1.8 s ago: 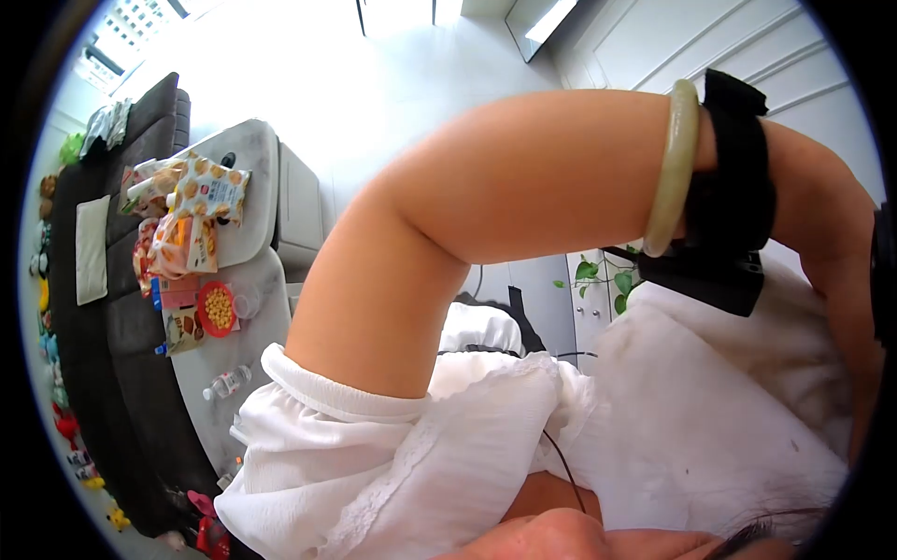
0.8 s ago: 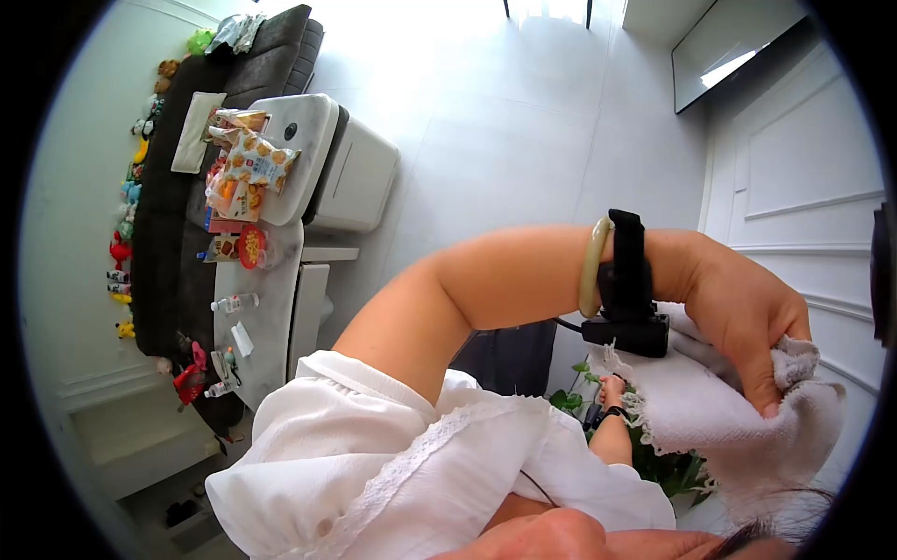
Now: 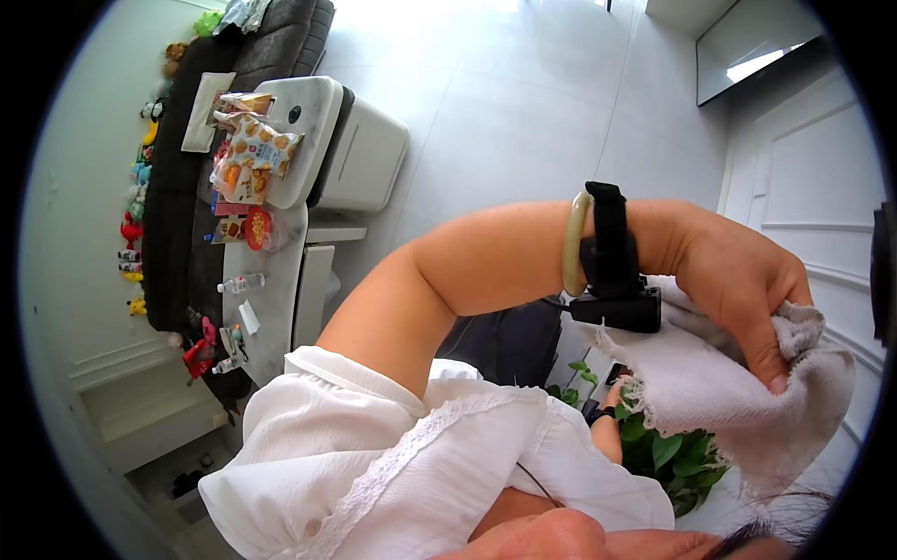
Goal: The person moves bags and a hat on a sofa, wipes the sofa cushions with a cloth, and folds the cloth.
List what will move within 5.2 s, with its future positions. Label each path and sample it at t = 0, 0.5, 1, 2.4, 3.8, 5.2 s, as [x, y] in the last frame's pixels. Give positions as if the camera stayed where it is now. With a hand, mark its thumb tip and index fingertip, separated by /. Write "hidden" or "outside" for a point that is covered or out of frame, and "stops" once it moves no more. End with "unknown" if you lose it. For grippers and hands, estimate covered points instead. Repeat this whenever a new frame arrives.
off-white cleaning cloth: [736, 392] [758, 351] [776, 342] [289, 195] [229, 153] [242, 135]
left hand: [765, 405]/[772, 394] [787, 363]/[790, 357] [800, 357]/[802, 339] [261, 178]/[269, 169] [213, 193]/[216, 188] [225, 161]/[229, 156]
right hand: [613, 375]/[608, 375] [650, 361]/[645, 359] [630, 370]/[628, 368] [313, 176]/[316, 173] [244, 97]/[244, 99] [260, 90]/[260, 86]

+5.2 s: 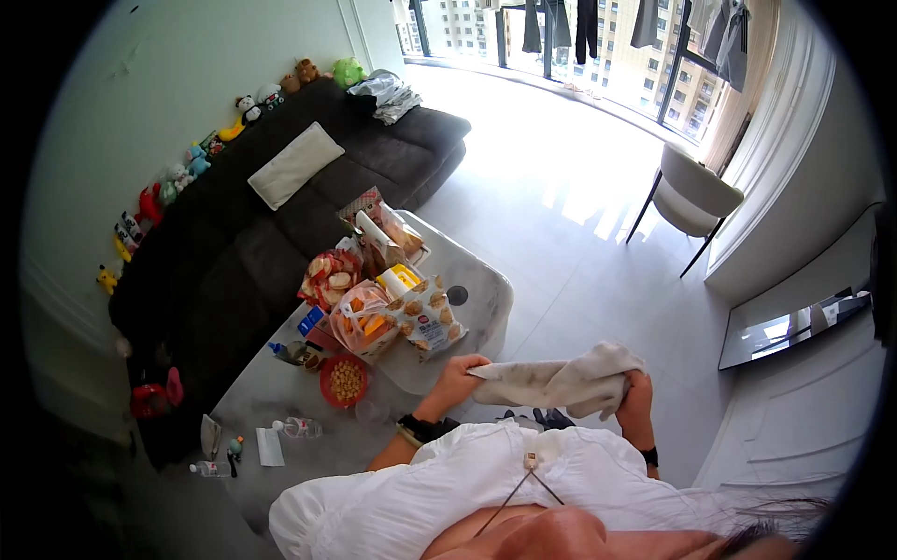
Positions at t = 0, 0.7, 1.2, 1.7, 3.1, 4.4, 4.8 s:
off-white cleaning cloth: [561, 382] [552, 395] [552, 418] [578, 445] hidden [133, 536] [111, 484]
left hand: [488, 375]/[492, 370] [481, 388]/[487, 384] [468, 427]/[471, 421] [509, 461]/[510, 456] unknown
right hand: [628, 368]/[620, 358] [624, 380]/[616, 369] [622, 393]/[610, 385] [639, 414]/[627, 407] outside [140, 520]/[142, 523] [116, 484]/[118, 480]

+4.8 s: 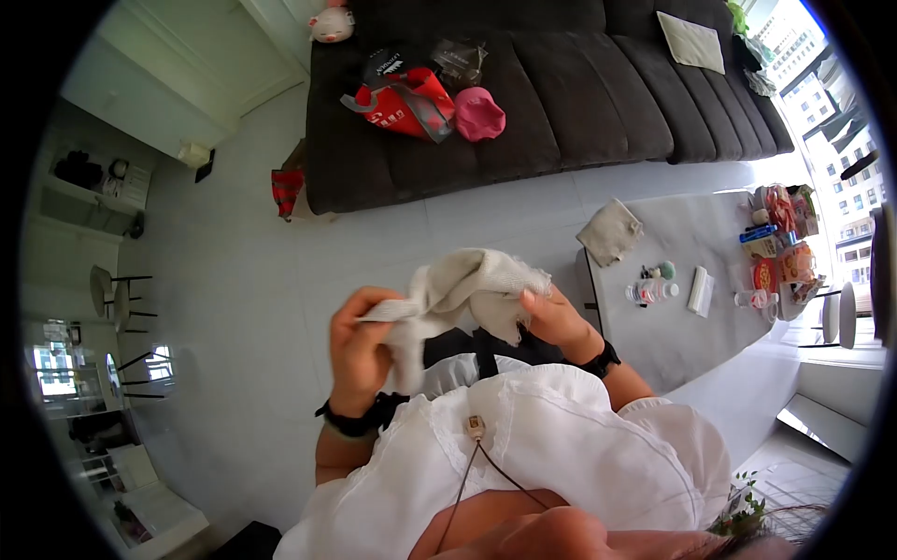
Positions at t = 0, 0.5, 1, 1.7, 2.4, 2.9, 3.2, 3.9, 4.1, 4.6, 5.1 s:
off-white cleaning cloth: [455, 294] [391, 141] [439, 92] [432, 80] [379, 97] [372, 99] [371, 99] [388, 103] [400, 107] [402, 133] [392, 130]
red tote bag with gray handles: [406, 104] [406, 104] [406, 104] [410, 96] [412, 110] [420, 119] [420, 119] [423, 116] [415, 119] [399, 150] [399, 148]
black tote bag with white logo: [385, 67] [385, 67] [385, 67] [385, 67] [388, 61] [394, 74] [393, 75] [385, 65] [383, 56] [352, 36] [344, 52]
left hand: [387, 320]/[401, 304] [362, 132]/[384, 118] [383, 100]/[380, 74] [389, 88]/[386, 72] [375, 90]/[381, 88] [382, 109]/[390, 106] [386, 110]/[387, 110] [372, 89]/[373, 87] [372, 73]/[374, 71] [322, 31]/[327, 30] [309, 48]/[316, 44]
right hand: [519, 299]/[491, 275] [390, 168]/[395, 155] [442, 96]/[446, 93] [431, 81]/[437, 81] [383, 88]/[396, 96] [371, 91]/[382, 104] [376, 89]/[382, 106] [399, 85]/[402, 99] [411, 92]/[415, 98] [410, 120]/[412, 127] [398, 114]/[404, 126]

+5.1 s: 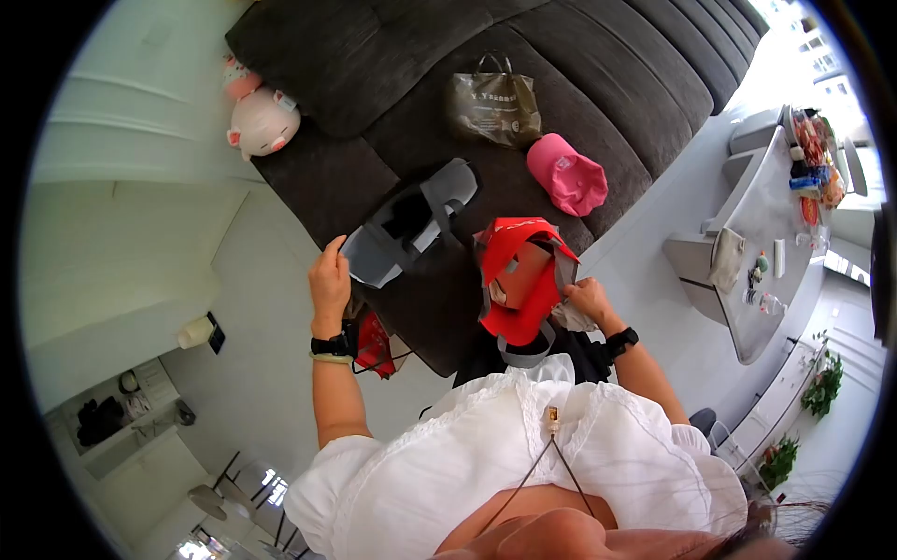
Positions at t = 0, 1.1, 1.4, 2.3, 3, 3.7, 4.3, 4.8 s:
off-white cleaning cloth: [572, 315] [568, 311] [564, 310] [582, 312] [574, 305] [597, 312] [604, 307] [609, 309]
red tote bag with gray handles: [523, 277] [526, 277] [520, 274] [522, 271] [520, 271] [524, 270] [519, 266] [512, 262]
black tote bag with white logo: [409, 224] [414, 221] [349, 167] stops
left hand: [340, 254]/[343, 237] [421, 258]/[422, 244] [518, 280]/[520, 268] [559, 295]/[561, 283] [553, 304]/[543, 280] [542, 309]/[551, 299] [495, 277]/[490, 277] [485, 263]/[481, 264]
right hand: [566, 288]/[573, 295] [557, 283]/[568, 290] [559, 281]/[566, 285] [575, 283]/[581, 285] [567, 275]/[573, 277] [561, 286]/[568, 290] [568, 277]/[573, 280] [575, 278]/[579, 281]

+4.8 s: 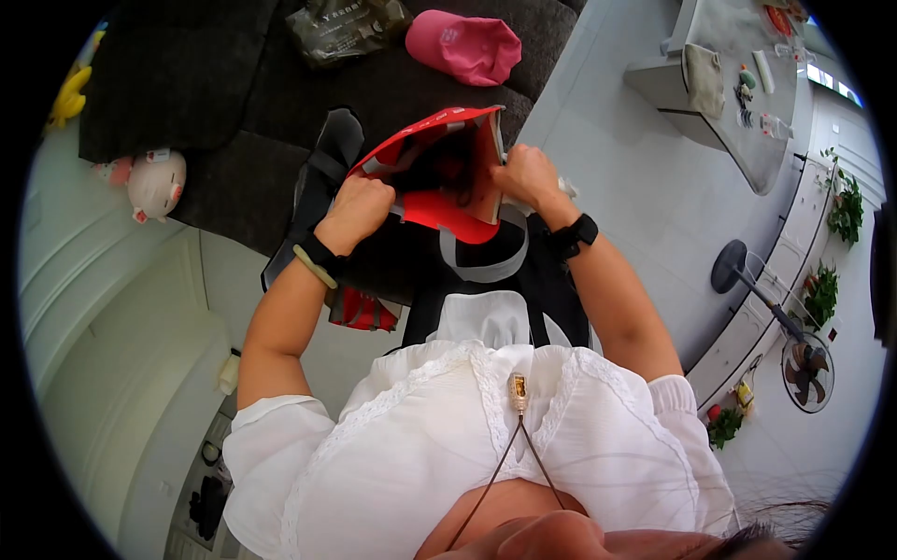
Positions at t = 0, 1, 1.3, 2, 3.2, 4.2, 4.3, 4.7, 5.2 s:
off-white cleaning cloth: [563, 189] [458, 170] [551, 190] [594, 200] [583, 224] [586, 115] [586, 104] [573, 54] outside
red tote bag with gray handles: [437, 171] [353, 171] [361, 188] [303, 173] [313, 167] [303, 174] stops
left hand: [381, 203]/[378, 206] [288, 235]/[298, 225] [304, 234]/[313, 220] [257, 222]/[254, 227] [279, 252]/[250, 232] [271, 182]/[202, 176] [243, 148]/[178, 153] [338, 17]/[298, 4] [394, 77]/[356, 63]
right hand: [500, 168]/[511, 168] [425, 146]/[454, 147] [531, 162]/[548, 169] [583, 171]/[592, 180] [573, 198]/[583, 205] [582, 97]/[585, 106] [583, 88]/[587, 97] [572, 37]/[571, 41] outside

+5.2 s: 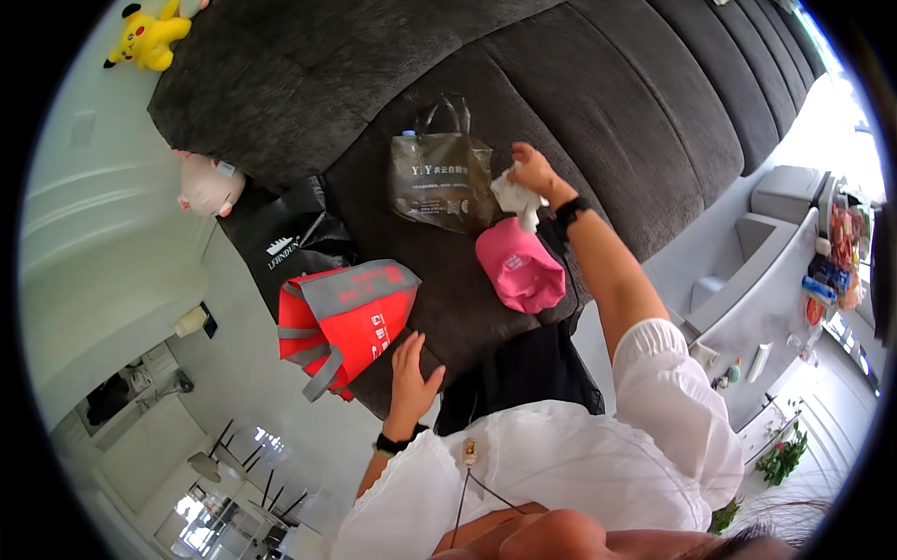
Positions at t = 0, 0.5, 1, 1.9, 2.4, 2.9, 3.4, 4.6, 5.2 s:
off-white cleaning cloth: [517, 197] [459, 155] [440, 204] [480, 488] [576, 531] [680, 538] [728, 495] [694, 481] [621, 471]
translucent brown bag with a bottle inside: [442, 179] [434, 182] [399, 190] [477, 436] [580, 474] [692, 507] [736, 463] [722, 442] [722, 442]
left hand: [439, 369]/[420, 337] [435, 377]/[415, 353] [425, 385]/[410, 362] [469, 446]/[473, 439] [530, 471]/[534, 463] [590, 456]/[589, 449] [602, 462]/[599, 454] [570, 464]/[567, 456] [490, 439]/[484, 429]
right hand: [507, 176]/[515, 148] [442, 134]/[457, 128] [409, 187]/[401, 183] [459, 485]/[457, 473] [579, 524]/[577, 515] [695, 535]/[697, 530] [742, 496]/[743, 493] [709, 487]/[709, 485] [632, 468]/[631, 463]

